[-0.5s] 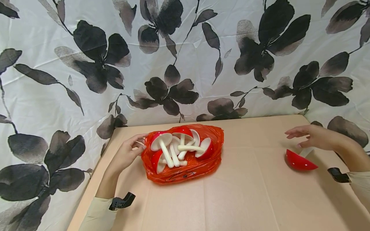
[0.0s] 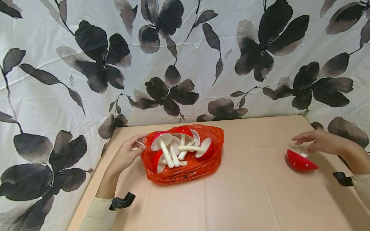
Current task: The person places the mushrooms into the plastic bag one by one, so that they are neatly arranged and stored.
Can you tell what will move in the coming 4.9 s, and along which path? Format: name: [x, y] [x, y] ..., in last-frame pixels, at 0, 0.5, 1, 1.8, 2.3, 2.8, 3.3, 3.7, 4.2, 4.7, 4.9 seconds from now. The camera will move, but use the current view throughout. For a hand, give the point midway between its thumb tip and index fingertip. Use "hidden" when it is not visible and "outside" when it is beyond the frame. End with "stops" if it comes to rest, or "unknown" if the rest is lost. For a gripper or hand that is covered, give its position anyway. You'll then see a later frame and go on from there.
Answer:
red-capped toy mushroom with white stem: [302, 160] [304, 160] [302, 157] [292, 155] [282, 149] [268, 139] [257, 135] [250, 133] [241, 134] [229, 135] [225, 136]
right hand: [299, 147] [303, 149] [308, 152] [305, 161] [293, 155] [278, 147] [266, 142] [260, 141] [250, 140] [238, 139] [232, 139]

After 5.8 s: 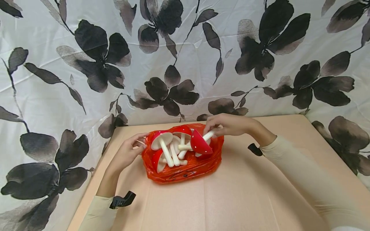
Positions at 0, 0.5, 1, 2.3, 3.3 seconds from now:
red-capped toy mushroom with white stem: [202, 141] [195, 145] [193, 150] [196, 155] hidden
right hand: [208, 137] [199, 140] [196, 145] [198, 149] unknown

